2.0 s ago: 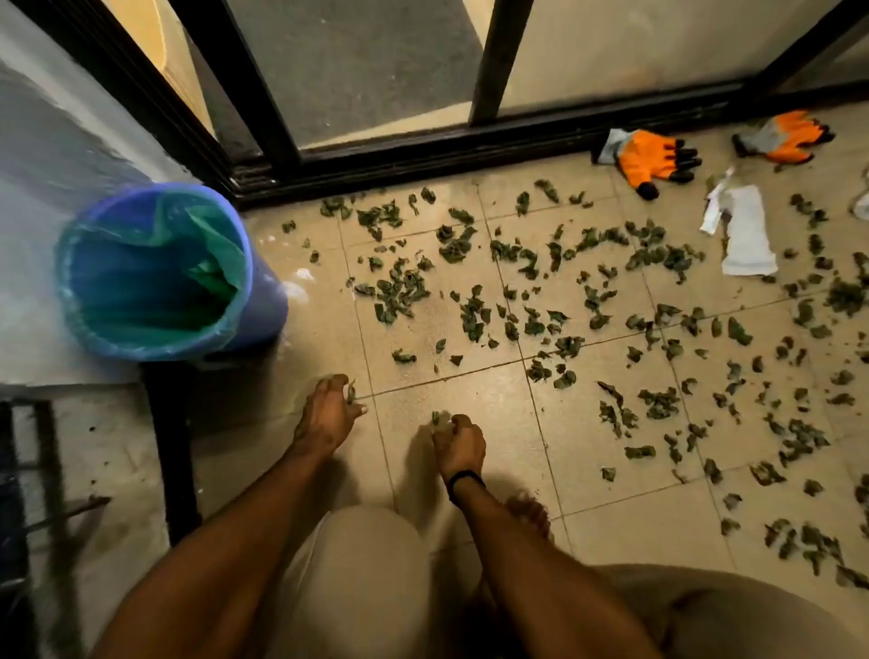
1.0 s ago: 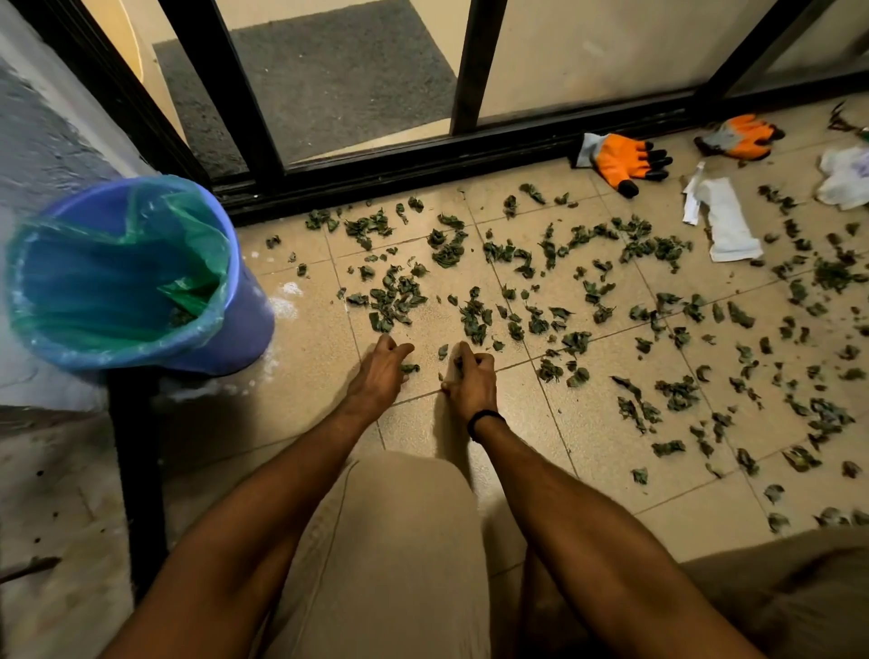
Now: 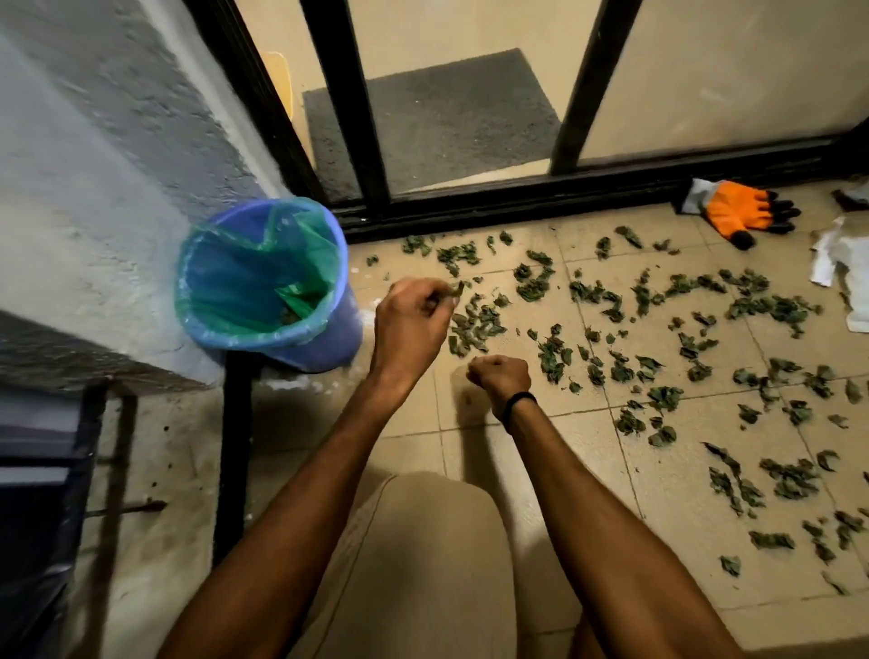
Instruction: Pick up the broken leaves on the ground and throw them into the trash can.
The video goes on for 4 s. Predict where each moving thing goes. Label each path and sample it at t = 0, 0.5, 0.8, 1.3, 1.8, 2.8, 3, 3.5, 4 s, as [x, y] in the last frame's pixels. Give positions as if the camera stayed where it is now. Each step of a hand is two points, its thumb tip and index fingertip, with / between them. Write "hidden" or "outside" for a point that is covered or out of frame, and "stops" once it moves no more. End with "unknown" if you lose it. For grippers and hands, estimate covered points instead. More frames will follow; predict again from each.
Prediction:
green plastic bin liner: [258, 276] [258, 276] [276, 273] [277, 270] [282, 267] [263, 275] stops
bunch of broken leaves: [477, 323] [477, 323] [477, 323] [477, 323] [477, 323] [477, 323] [477, 323] [471, 329] [438, 289]
left hand: [452, 298]/[449, 288] [251, 295]/[221, 275] [254, 259]/[215, 226] [204, 213]/[207, 216] [214, 221]/[165, 186] [420, 368]/[427, 329] [443, 345]/[443, 305] [444, 352]/[446, 340] [421, 293]/[419, 278]
right hand: [467, 369]/[470, 368] [294, 248]/[288, 226] [313, 230]/[328, 222] [348, 228]/[351, 239] [378, 252]/[379, 275] [452, 357]/[462, 340] [475, 353]/[475, 351] [477, 334]/[489, 318] [448, 290]/[453, 284]

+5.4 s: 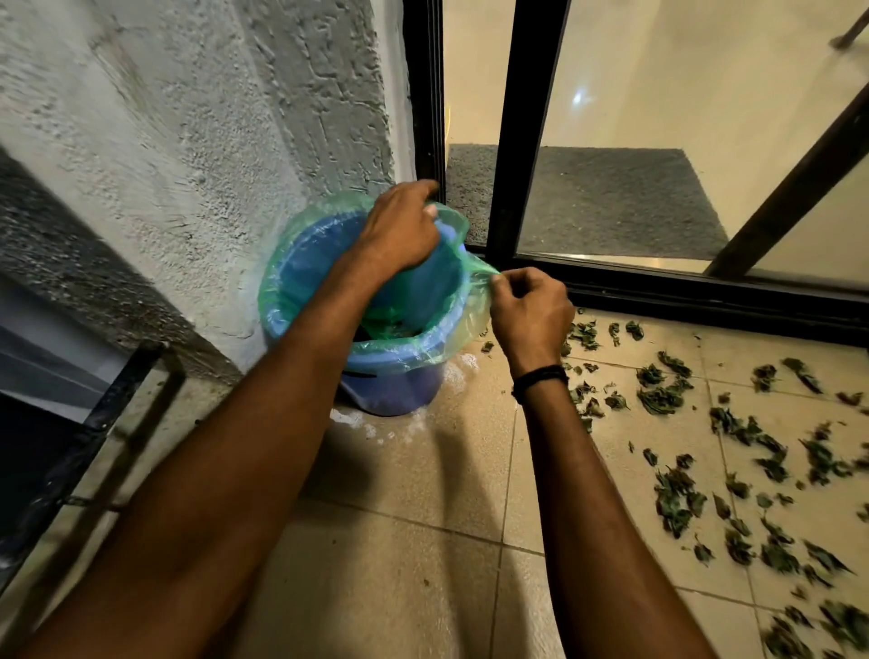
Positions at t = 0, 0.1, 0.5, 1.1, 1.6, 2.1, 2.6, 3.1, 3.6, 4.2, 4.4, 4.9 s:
green plastic bin liner: [394, 296] [395, 295] [401, 287] [367, 273] [374, 280] stops
bunch of leaf scraps: hidden hidden hidden hidden [578, 410] [571, 416] [575, 424] [455, 227] hidden hidden hidden hidden
left hand: [429, 209]/[428, 184] [438, 208]/[439, 185] [445, 211]/[436, 200] [545, 206]/[517, 217] [541, 371]/[553, 352] [560, 438]/[565, 414] [568, 429]/[566, 425] [449, 229]/[446, 219] [349, 262]/[337, 247] [546, 407]/[545, 401] [542, 479]/[545, 461] [546, 519]/[550, 506]
right hand: [496, 271]/[495, 278] [503, 276]/[497, 290] [488, 304]/[485, 315] [513, 319]/[507, 328] [614, 430]/[612, 412] [575, 432]/[575, 389] [582, 417]/[574, 417] [525, 254]/[526, 245] [418, 257]/[408, 239] [583, 417]/[585, 412] [598, 505]/[604, 499] [590, 519]/[590, 516]

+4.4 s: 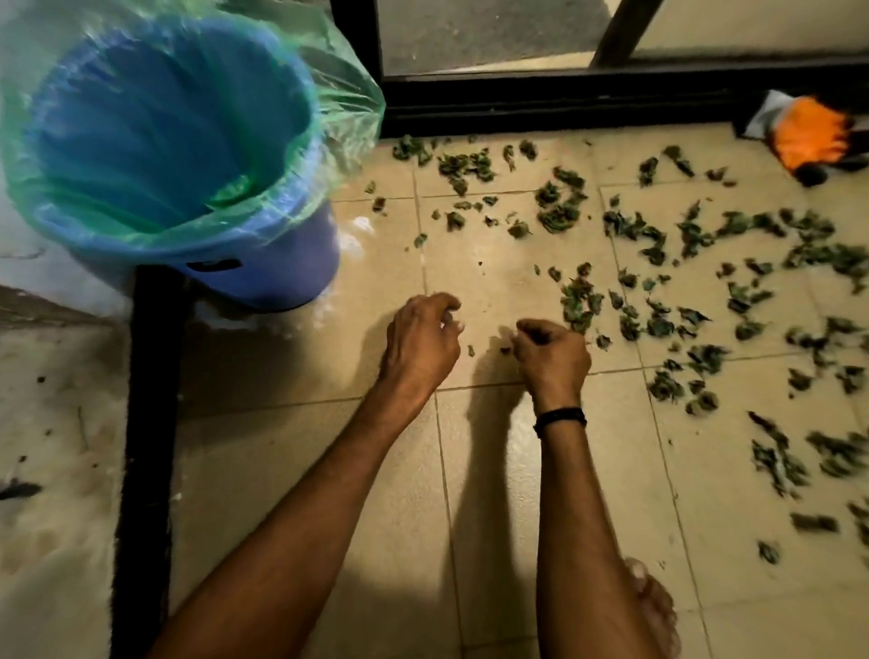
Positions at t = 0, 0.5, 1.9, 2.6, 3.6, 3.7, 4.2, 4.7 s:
bunch of broken leaves: [580, 300] [580, 300] [601, 303] [461, 158] hidden hidden hidden hidden
left hand: [458, 321]/[458, 304] [471, 357]/[472, 345] [561, 310]/[560, 314] [439, 87]/[442, 73] [368, 81]/[376, 97] [432, 125]/[435, 137] [432, 249]/[419, 232] [414, 254]/[417, 248]
right hand: [514, 329]/[518, 323] [509, 344]/[509, 342] [599, 310]/[597, 302] [454, 175]/[461, 164] [423, 124]/[422, 107] [476, 166]/[476, 152] [534, 276]/[534, 268] [454, 238]/[463, 209]

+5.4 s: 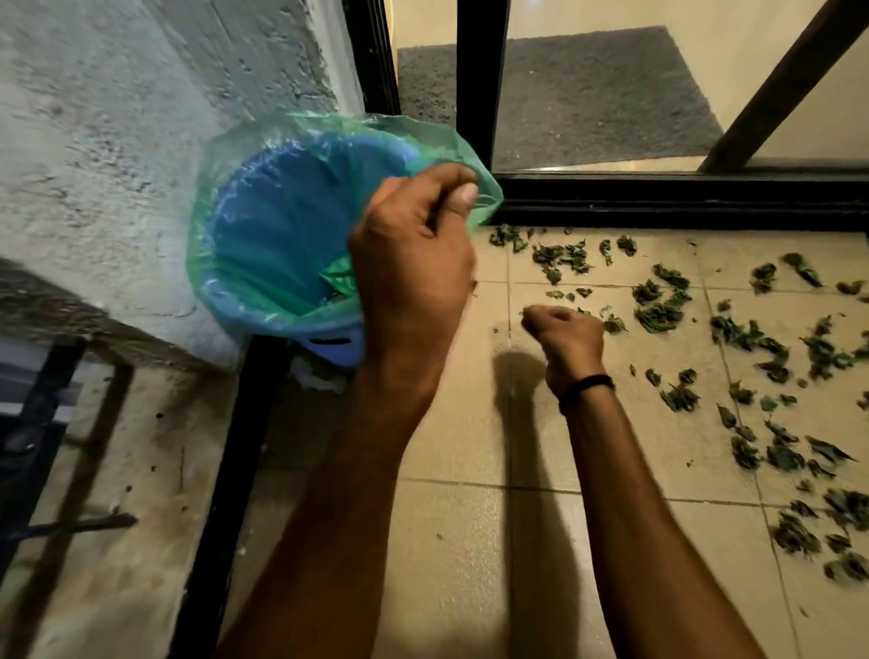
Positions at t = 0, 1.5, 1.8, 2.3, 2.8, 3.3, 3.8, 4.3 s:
left hand: [465, 189]/[466, 174] [476, 57]/[482, 75] [645, 81]/[636, 94] [524, 342]/[504, 309] [496, 361]/[496, 349] [482, 322]/[480, 321] [477, 290]/[476, 281] [524, 251]/[497, 221]
right hand: [526, 312]/[530, 310] [543, 152]/[529, 152] [619, 161]/[626, 178] [614, 301]/[634, 298] [569, 307]/[575, 307] [574, 299]/[571, 290] [547, 256]/[559, 241] [566, 251]/[564, 244]

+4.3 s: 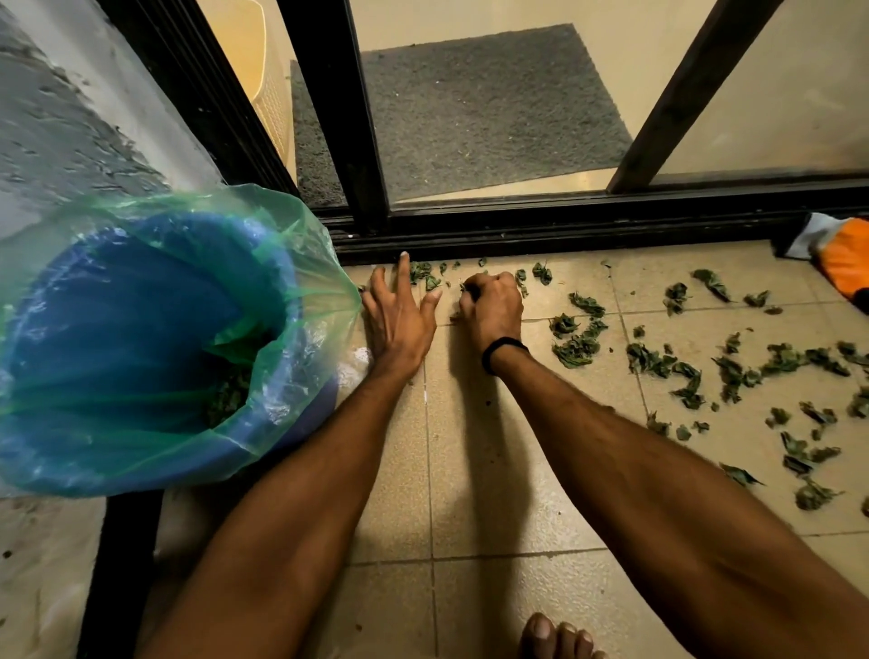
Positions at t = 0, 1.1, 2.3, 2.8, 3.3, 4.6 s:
clump of dark green leaves: [471, 289] [458, 159] hidden hidden hidden hidden
small clump of leaves: [424, 274] [411, 211] hidden hidden hidden hidden
left hand: [433, 292]/[403, 261] [407, 215]/[414, 209] [239, 213]/[249, 188] [410, 348]/[400, 313] [389, 334]/[386, 296] [473, 330]/[467, 281]
right hand: [476, 289]/[475, 280] [448, 170]/[455, 161] [343, 111]/[331, 100] [502, 299]/[501, 279] [484, 303]/[469, 256] [489, 313]/[485, 312]

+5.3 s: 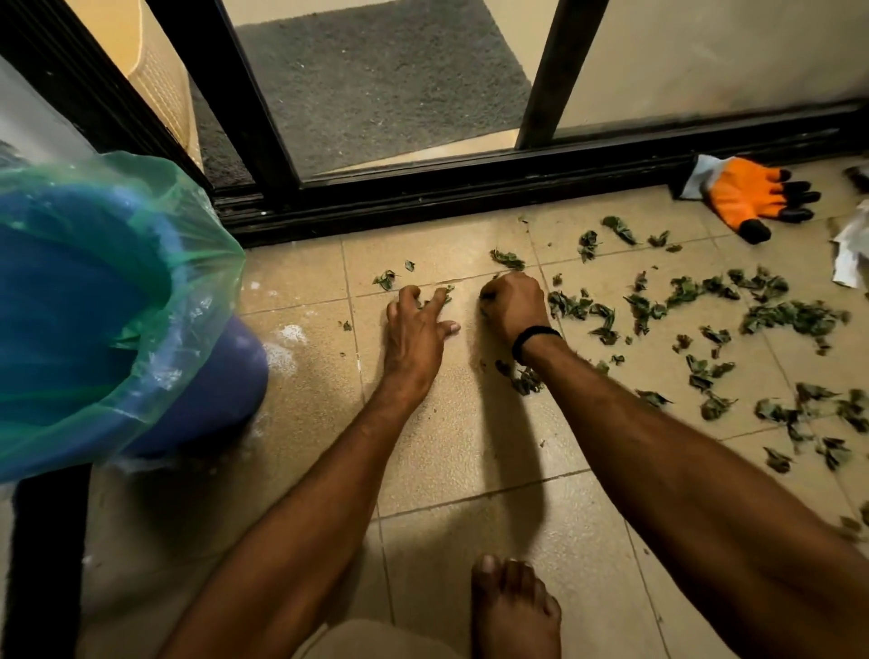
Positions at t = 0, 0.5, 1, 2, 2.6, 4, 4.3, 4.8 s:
clump of curled leaves: [492, 295] [428, 180] [43, 349] hidden hidden hidden hidden hidden
left hand: [448, 323]/[440, 293] [421, 327]/[430, 322] outside [346, 343]/[332, 319] [385, 334]/[392, 331] outside [139, 274]/[101, 229] [535, 410]/[522, 376]
right hand: [491, 295]/[486, 292] [406, 149]/[401, 147] outside [376, 277]/[390, 262] [514, 256]/[508, 250] [43, 232]/[1, 205] [256, 212]/[239, 191] [630, 412]/[628, 404]

